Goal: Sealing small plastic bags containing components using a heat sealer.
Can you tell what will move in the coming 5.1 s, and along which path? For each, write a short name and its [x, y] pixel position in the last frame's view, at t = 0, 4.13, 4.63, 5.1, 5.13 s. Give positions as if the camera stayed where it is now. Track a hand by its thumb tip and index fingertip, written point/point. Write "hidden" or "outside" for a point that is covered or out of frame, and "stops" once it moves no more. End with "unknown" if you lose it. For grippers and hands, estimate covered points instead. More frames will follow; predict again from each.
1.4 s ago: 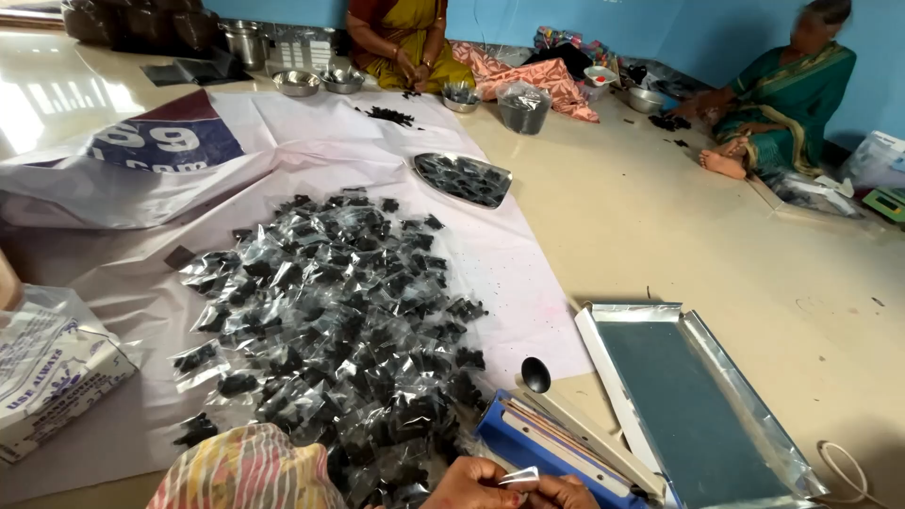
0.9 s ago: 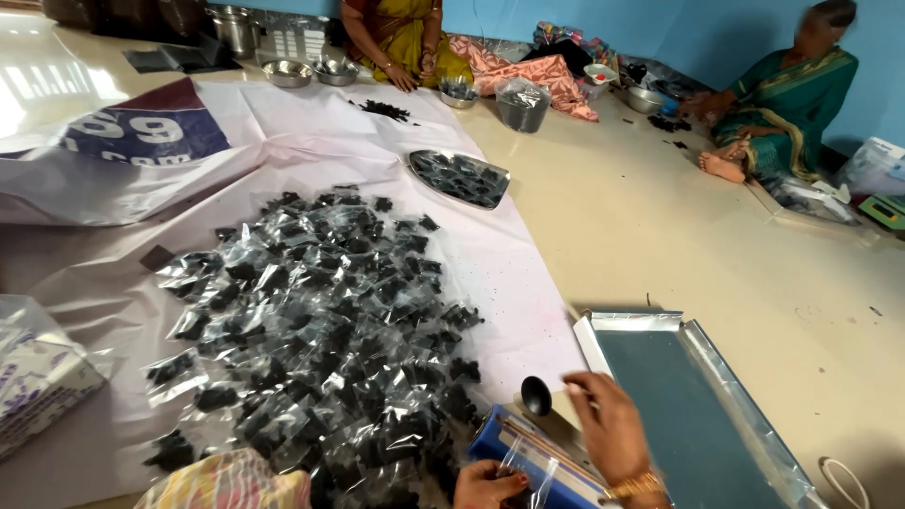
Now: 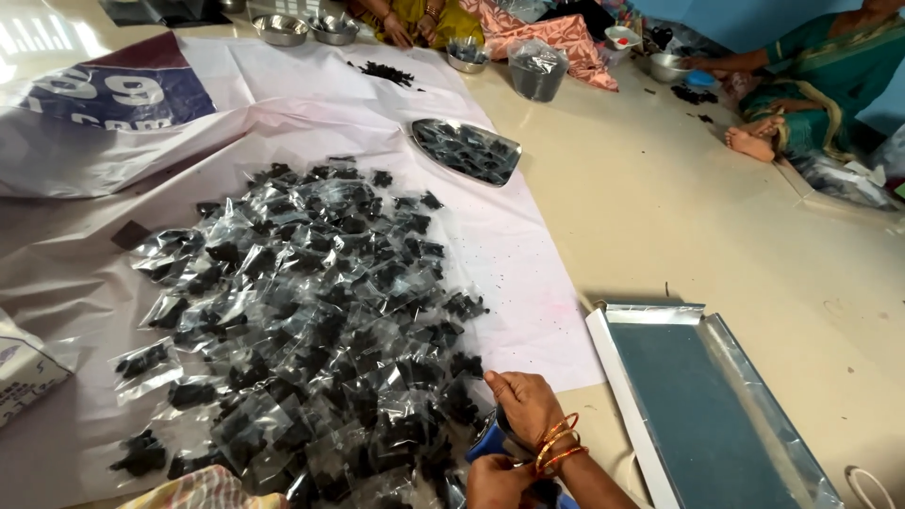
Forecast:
blue heat sealer: [537, 471] hidden outside stops
right hand: [488, 371]/[505, 398] [381, 368]/[388, 360] [555, 472]/[547, 451] outside/[658, 486] outside/[663, 495]

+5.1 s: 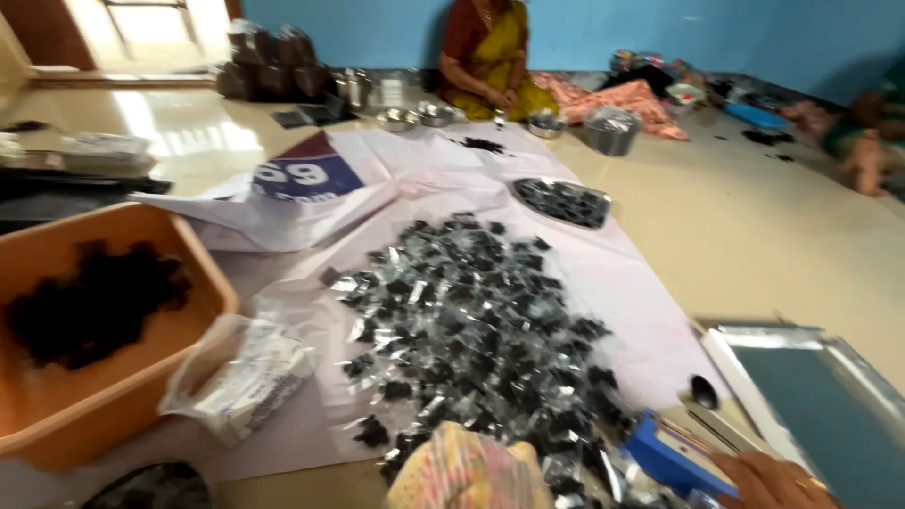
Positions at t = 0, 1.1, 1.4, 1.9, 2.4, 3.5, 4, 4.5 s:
blue heat sealer: [700, 457] [700, 457] [700, 457] [700, 457] [700, 457] [604, 428] [593, 416] [648, 470]
small clear bag of black components: hidden outside [606, 508] [597, 503] [610, 492] hidden hidden [638, 499]
left hand: [163, 485]/[157, 485] outside/[587, 488] [611, 504]/[609, 502] outside [623, 499]/[622, 495] unknown
right hand: [715, 488]/[712, 451] outside outside/[620, 508] outside/[620, 506] [648, 384]/[642, 383] [569, 386]/[586, 405] [571, 376]/[579, 391] [660, 493]/[659, 476]

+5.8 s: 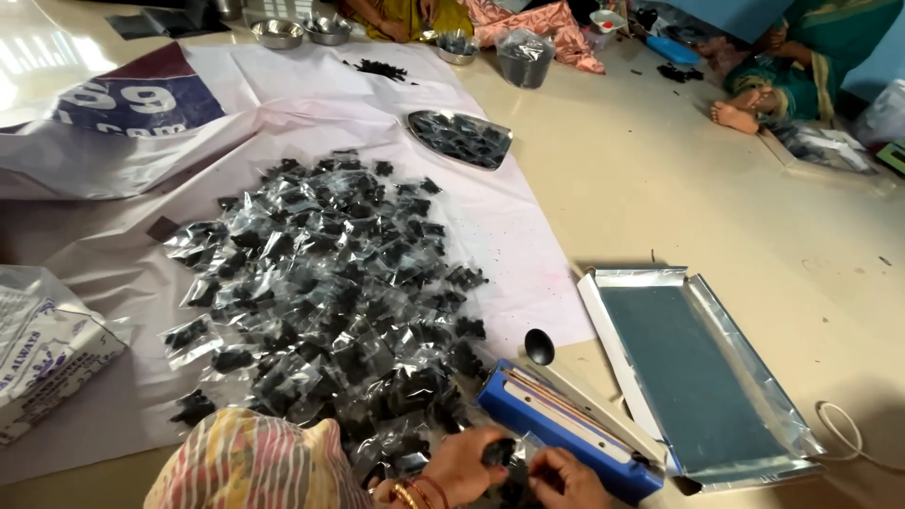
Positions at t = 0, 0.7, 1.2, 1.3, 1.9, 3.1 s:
blue heat sealer: [573, 424] [573, 424] [573, 424] [573, 424] [573, 424] [521, 426]
small clear bag of black components: [509, 464] [523, 452] [521, 443] [526, 443] [523, 441] [514, 443]
left hand: [506, 474]/[504, 440] [519, 452]/[525, 445] [514, 421]/[512, 422] [519, 433]/[515, 434] [525, 440]/[525, 437] [524, 415]/[523, 428]
right hand: [532, 482]/[535, 468] [536, 458]/[538, 462] [538, 442]/[539, 440] [541, 440]/[541, 439] [589, 393]/[593, 391] [473, 340]/[489, 355]

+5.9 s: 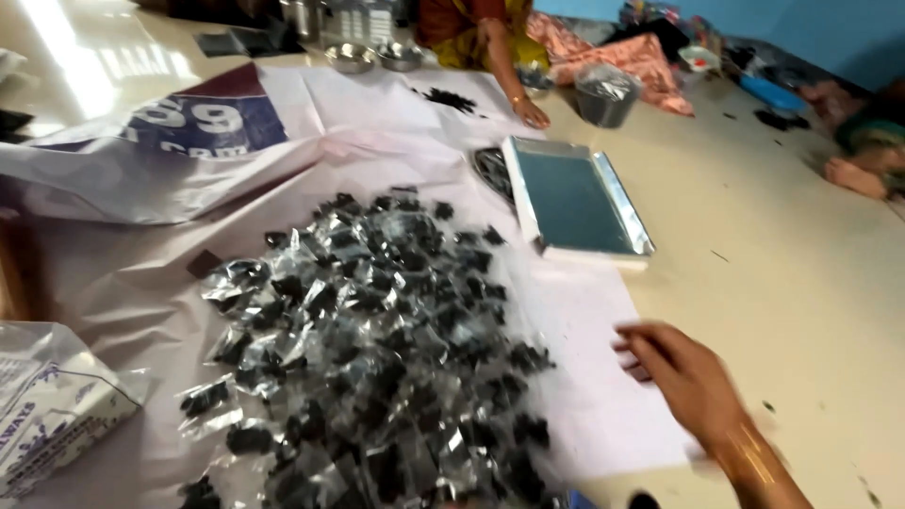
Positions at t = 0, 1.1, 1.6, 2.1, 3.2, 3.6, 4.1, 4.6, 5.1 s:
blue heat sealer: [601, 503] [601, 503] [601, 503] [601, 503] outside outside outside outside outside

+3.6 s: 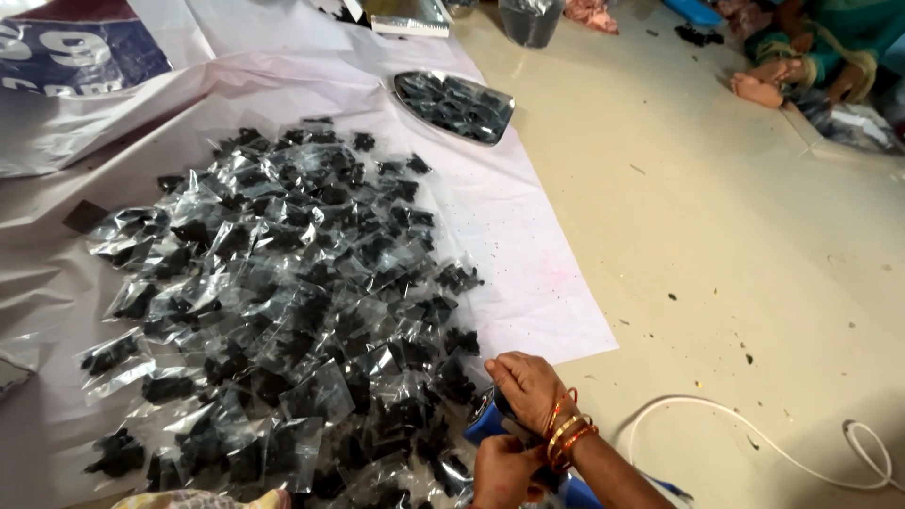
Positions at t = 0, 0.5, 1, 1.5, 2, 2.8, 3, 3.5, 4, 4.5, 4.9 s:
blue heat sealer: [537, 450] [542, 454] [588, 457] stops
small clear bag of black components: [542, 478] [537, 470] [548, 485] [447, 441] hidden hidden hidden hidden hidden hidden hidden
small clear bag of black components: hidden hidden hidden hidden hidden [527, 466] [543, 481] [542, 489] [544, 486] [539, 478] [546, 473]
left hand: [549, 446]/[542, 461] [546, 451]/[542, 455] [543, 495]/[543, 489] [423, 407]/[426, 406] [391, 410]/[390, 407] [525, 486]/[523, 470] [531, 501]/[533, 478] outside/[551, 497] outside/[554, 498] outside/[557, 491] [553, 490]/[551, 479]
right hand: [490, 363]/[499, 375] [501, 365]/[517, 384] [578, 475]/[573, 472] [524, 484]/[528, 480] [485, 459]/[500, 451] [551, 478]/[564, 460] [564, 497]/[585, 456] outside/[574, 495] outside/[572, 506] outside/[562, 488] [591, 476]/[609, 446]

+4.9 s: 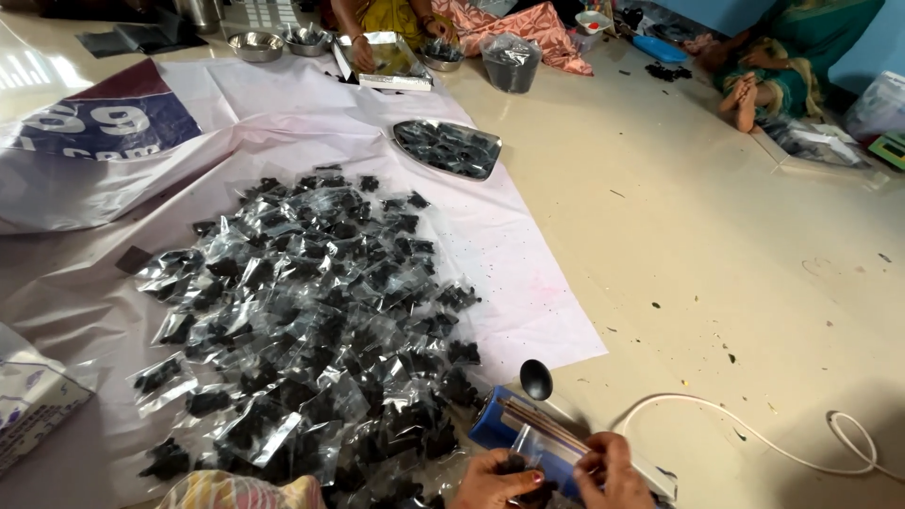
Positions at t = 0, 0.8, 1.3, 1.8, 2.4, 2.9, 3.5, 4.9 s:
blue heat sealer: [563, 447] [532, 442] [525, 439] [529, 445] [568, 450] stops
small clear bag of black components: [529, 464] [526, 453] [529, 469] [534, 473] [529, 463] [510, 487] hidden hidden
left hand: [535, 478]/[535, 469] [541, 447]/[537, 451] [541, 447]/[540, 454] [537, 445]/[538, 455] [534, 476]/[536, 470] [513, 463]/[508, 455] [347, 373]/[312, 343] [516, 484]/[521, 466]
right hand: [574, 467]/[589, 440] [500, 344]/[509, 375] [482, 357]/[498, 377] [477, 359]/[494, 382] [592, 432]/[598, 423] [526, 472]/[530, 468] [500, 494]/[514, 489] [526, 484]/[527, 478]

